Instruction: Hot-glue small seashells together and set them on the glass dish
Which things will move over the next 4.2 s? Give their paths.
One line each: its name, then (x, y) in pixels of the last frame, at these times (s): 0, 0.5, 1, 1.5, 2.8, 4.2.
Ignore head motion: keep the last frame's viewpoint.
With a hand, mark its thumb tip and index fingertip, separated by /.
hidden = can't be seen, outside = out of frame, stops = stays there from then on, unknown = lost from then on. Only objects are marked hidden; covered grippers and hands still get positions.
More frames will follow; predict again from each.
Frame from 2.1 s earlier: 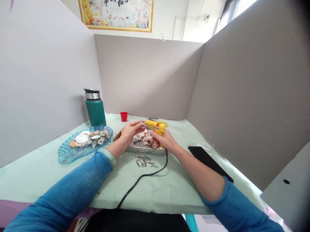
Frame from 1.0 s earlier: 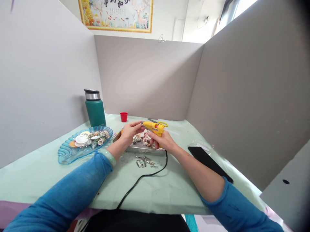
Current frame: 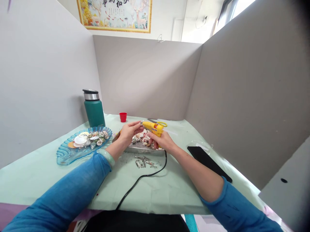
yellow hot glue gun: (154, 127) (154, 127) (154, 127) (154, 127) (155, 127) (165, 122)
small speckled seashell piece: (140, 124) (141, 123) (141, 123) (141, 124) (142, 124) (148, 127)
left hand: (143, 124)/(142, 122) (143, 124)/(142, 122) (143, 124)/(142, 122) (144, 124)/(143, 122) (142, 124)/(142, 122) (148, 128)/(149, 126)
right hand: (148, 133)/(149, 138) (148, 133)/(150, 139) (147, 133)/(150, 139) (148, 133)/(150, 140) (148, 133)/(151, 141) (156, 125)/(158, 127)

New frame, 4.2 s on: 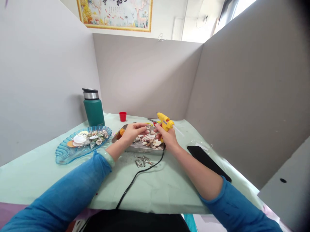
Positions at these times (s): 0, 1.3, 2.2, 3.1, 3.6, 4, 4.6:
yellow hot glue gun: (165, 121) (159, 123) (157, 123) (153, 125) (161, 122) (159, 123) (158, 124)
left hand: (148, 128)/(149, 125) (151, 134)/(153, 131) (153, 133)/(150, 130) (152, 132)/(152, 129) stops
right hand: (156, 124)/(158, 126) (153, 132)/(153, 130) stops

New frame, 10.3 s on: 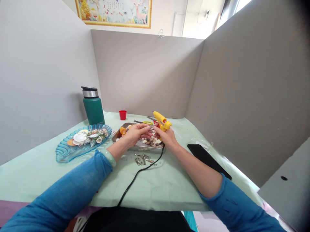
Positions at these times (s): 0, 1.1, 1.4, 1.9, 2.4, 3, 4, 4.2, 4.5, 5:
small speckled seashell piece: (151, 128) (151, 127) (151, 127) (151, 127) (150, 128) (97, 128) (89, 133) (89, 133) (88, 133) (87, 132)
left hand: (151, 128)/(152, 128) (149, 127)/(149, 127) (148, 127)/(150, 127) (149, 127)/(151, 127) (150, 128)/(148, 127) (95, 129)/(97, 128) (91, 133)/(89, 134) (89, 134)/(90, 134) (85, 133)/(87, 133) (91, 136)/(93, 134)

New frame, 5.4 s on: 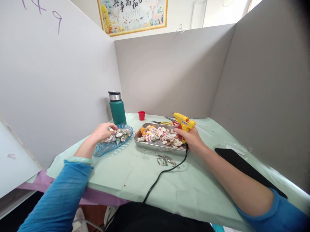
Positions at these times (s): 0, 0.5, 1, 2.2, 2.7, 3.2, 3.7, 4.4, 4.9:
white scallop shell: hidden hidden hidden (162, 133) (171, 133) stops
left hand: (116, 133)/(117, 132) (116, 128)/(117, 129) (163, 123)/(164, 129) (161, 136)/(161, 136) (170, 131)/(171, 132) (168, 133)/(165, 137) (158, 142)/(158, 141) (169, 131)/(167, 128) (173, 129)/(171, 132)

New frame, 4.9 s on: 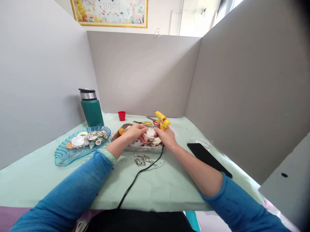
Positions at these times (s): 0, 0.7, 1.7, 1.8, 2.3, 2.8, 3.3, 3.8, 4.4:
white scallop shell: (151, 132) (150, 133) (150, 128) (150, 128) (149, 129) (149, 128) (149, 127) stops
left hand: (150, 129)/(149, 131) (151, 129)/(150, 130) (152, 129)/(149, 124) (153, 129)/(150, 125) (153, 128)/(150, 125) (153, 128)/(152, 124) stops

